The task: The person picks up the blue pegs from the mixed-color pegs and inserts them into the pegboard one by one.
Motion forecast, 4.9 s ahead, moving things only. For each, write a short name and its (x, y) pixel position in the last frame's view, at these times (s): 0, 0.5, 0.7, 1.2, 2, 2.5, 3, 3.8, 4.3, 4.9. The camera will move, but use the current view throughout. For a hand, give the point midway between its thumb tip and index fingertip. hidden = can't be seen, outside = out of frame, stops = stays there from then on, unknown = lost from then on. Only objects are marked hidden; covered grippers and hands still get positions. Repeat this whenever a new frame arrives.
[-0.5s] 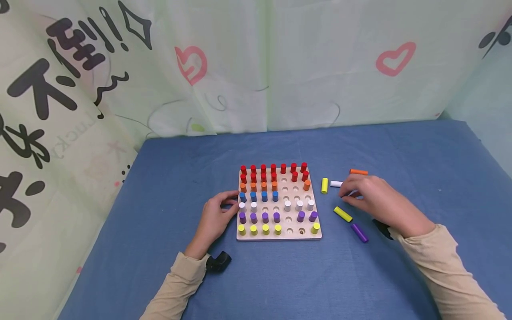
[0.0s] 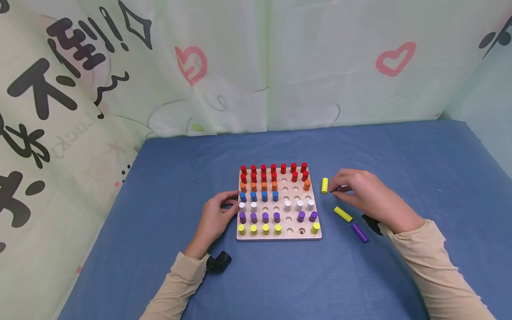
blue peg: hidden (326, 185) (322, 185) (314, 185) (304, 189) (298, 190) (293, 191) (287, 195) stops
right hand: (336, 195) (328, 190) (325, 189) (317, 187) (306, 185) (301, 186) (296, 188) (289, 191) stops

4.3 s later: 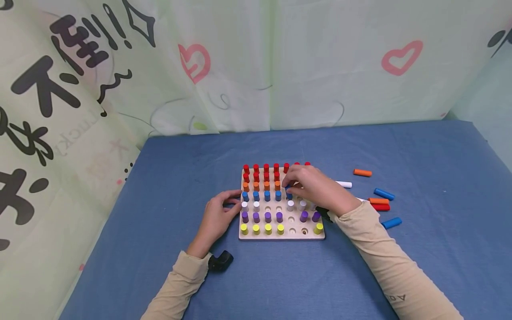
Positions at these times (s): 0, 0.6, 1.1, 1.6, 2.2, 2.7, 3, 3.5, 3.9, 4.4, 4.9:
right hand: (291, 190) (292, 194) (292, 194) (293, 195) (303, 193) (311, 193) (318, 193) (329, 196) (339, 196) (350, 193) (359, 194)

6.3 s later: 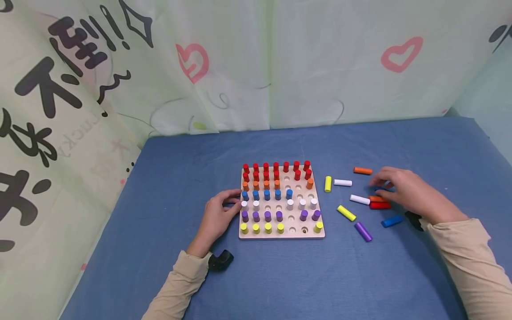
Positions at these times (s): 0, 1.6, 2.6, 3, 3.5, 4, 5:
blue peg: (382, 188) (380, 187) (372, 183) (367, 182) (360, 180) (351, 179) (335, 180)
right hand: (377, 191) (382, 188) (372, 185) (369, 185) (363, 183) (355, 182) (338, 182)

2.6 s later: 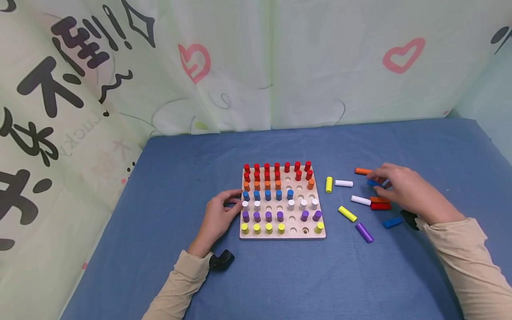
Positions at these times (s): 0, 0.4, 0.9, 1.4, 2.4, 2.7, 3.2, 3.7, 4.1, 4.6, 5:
blue peg: (374, 183) (369, 182) (361, 181) (353, 179) (337, 180) (331, 179) (323, 177) (319, 180) (313, 180) (307, 183) (304, 187)
right hand: (374, 186) (370, 186) (364, 183) (356, 182) (339, 183) (334, 182) (326, 180) (323, 182) (318, 184) (312, 185) (309, 189)

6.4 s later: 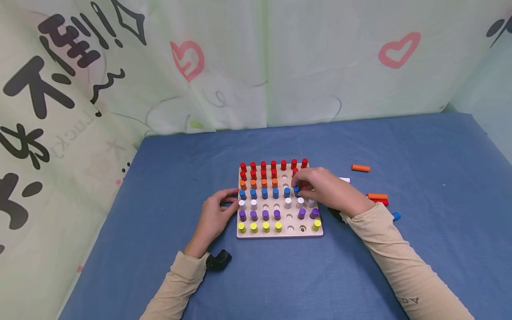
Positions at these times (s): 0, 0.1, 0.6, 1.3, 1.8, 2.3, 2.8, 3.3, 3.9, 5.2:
right hand: (301, 192) (302, 192) (302, 192) (309, 192) (322, 193) (334, 196) (346, 196) (357, 199) (373, 209) (386, 221)

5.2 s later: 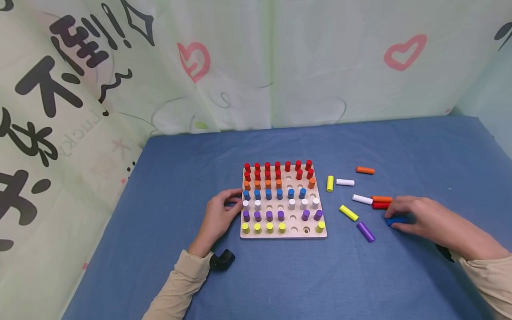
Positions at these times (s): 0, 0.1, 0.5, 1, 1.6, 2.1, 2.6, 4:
blue peg: (394, 220) (394, 220) (391, 218) (384, 212) (375, 201) (366, 194) (356, 189) (329, 185)
right hand: (391, 224) (391, 224) (389, 222) (385, 212) (379, 204) (371, 198) (358, 192) (333, 188)

